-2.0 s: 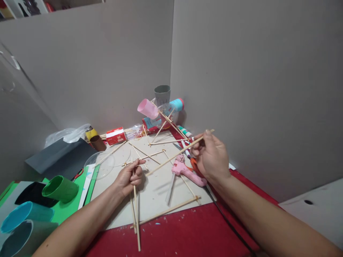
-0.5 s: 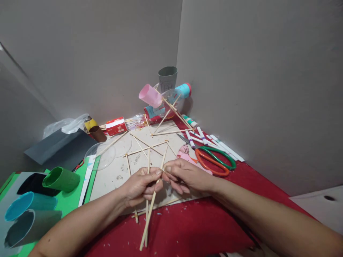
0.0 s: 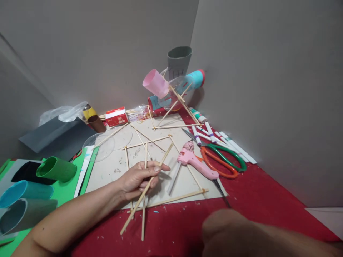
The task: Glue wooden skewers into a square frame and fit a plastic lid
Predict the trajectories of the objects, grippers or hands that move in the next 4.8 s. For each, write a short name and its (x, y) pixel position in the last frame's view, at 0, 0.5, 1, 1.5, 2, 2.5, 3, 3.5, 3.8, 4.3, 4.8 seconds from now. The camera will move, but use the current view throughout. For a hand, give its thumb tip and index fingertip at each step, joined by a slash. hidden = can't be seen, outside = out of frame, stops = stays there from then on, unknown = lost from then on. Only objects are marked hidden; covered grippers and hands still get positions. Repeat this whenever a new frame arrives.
wooden skewer: (145, 189) (145, 188) (143, 192) (142, 192) (145, 183) (138, 184) (143, 193) (136, 191) (135, 189) (134, 187) (135, 185)
wooden skewer: (148, 186) (151, 187) (151, 194) (152, 196) (193, 184) (191, 194) (177, 188) (183, 203) (157, 207) (168, 198) (182, 193)
left hand: (162, 170)/(168, 171) (162, 173)/(168, 173) (163, 183)/(172, 183) (163, 181)/(172, 186) (153, 162)/(164, 169) (155, 167)/(163, 161) (153, 181)/(157, 171) (155, 165)/(153, 175) (152, 161)/(152, 170) (150, 160)/(151, 166) (150, 161)/(153, 166)

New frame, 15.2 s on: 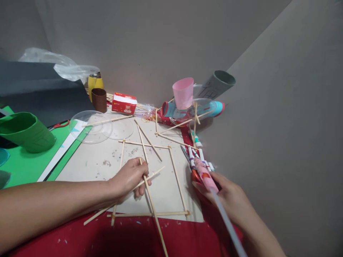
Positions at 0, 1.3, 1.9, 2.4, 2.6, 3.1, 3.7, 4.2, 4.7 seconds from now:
wooden skewer: (126, 194) (126, 194) (130, 192) (132, 194) (132, 193) (133, 190) stops
wooden skewer: (152, 204) (182, 203) (179, 199) stops
left hand: (148, 173)/(148, 172) (145, 181)/(146, 169) (154, 178)/(152, 176) (155, 175)/(157, 182) (156, 176)/(157, 185) (157, 174)/(153, 190) (159, 175)/(154, 191) stops

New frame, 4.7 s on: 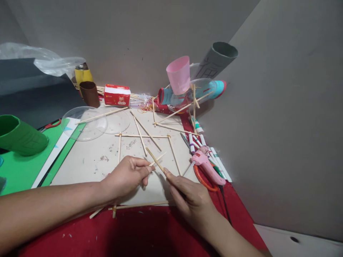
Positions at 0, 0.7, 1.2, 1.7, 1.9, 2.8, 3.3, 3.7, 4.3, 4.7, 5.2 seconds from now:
left hand: (157, 167)/(152, 182) (155, 167)/(147, 183) (154, 166)/(149, 183) (154, 167)/(148, 184) (154, 167)/(148, 183) (154, 168)/(148, 183) (158, 168)/(152, 179) (158, 168)/(154, 175) (159, 163)/(152, 174) (158, 161)/(151, 174) (157, 160)/(154, 174)
right hand: (171, 185)/(160, 171) (168, 185)/(157, 170) (166, 184)/(155, 171) (167, 184)/(155, 172) (167, 184)/(155, 172) (165, 184)/(155, 172) (167, 180)/(159, 169) (166, 181)/(160, 178) (166, 183)/(157, 180) (165, 185)/(158, 190) (167, 183)/(158, 189)

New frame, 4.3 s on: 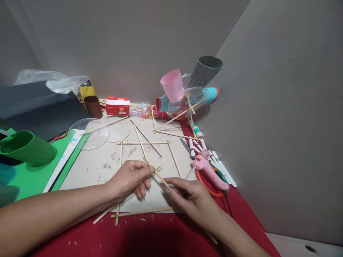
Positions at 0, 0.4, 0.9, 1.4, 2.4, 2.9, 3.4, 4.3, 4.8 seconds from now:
wooden skewer: (131, 189) (129, 191) (130, 192) (127, 199) (133, 190) (131, 192) (132, 191) (132, 192) (129, 193)
wooden skewer: (177, 197) (175, 197) (176, 196) (175, 198) (177, 194) (175, 195) (173, 192) (169, 197) (168, 199)
left hand: (157, 168)/(152, 180) (157, 167)/(151, 180) (156, 166)/(153, 180) (154, 166)/(151, 180) (156, 176)/(151, 185) (153, 178)/(149, 188) (152, 176)/(149, 184) (154, 178)/(150, 182) (155, 163)/(152, 183)
right hand: (166, 189)/(158, 186) (165, 190)/(159, 196) (166, 188)/(159, 195) (165, 188)/(158, 191) (167, 184)/(157, 182) (166, 188)/(157, 185) (163, 185)/(159, 191) (161, 188)/(160, 170) (163, 191)/(159, 182)

